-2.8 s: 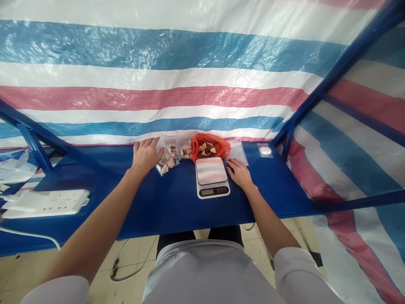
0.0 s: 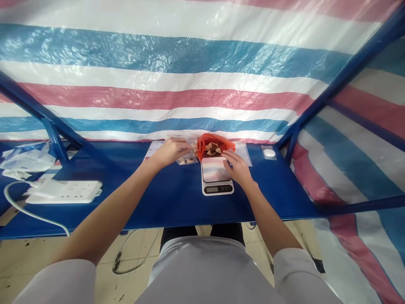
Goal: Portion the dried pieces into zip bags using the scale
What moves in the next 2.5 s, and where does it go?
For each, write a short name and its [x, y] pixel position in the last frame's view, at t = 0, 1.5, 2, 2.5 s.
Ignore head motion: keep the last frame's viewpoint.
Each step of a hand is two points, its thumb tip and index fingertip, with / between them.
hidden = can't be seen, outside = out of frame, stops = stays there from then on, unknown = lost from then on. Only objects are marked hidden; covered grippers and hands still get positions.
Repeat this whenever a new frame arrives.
clear zip bag of dried pieces: [185, 155] [193, 154] [197, 155] [198, 159]
left hand: [192, 150]/[194, 151] [193, 148]/[192, 147] [198, 142]/[196, 150] [203, 147]/[201, 151]
right hand: [224, 160]/[219, 154] [195, 148]/[195, 148] [202, 148]/[200, 148] [203, 151]/[202, 153]

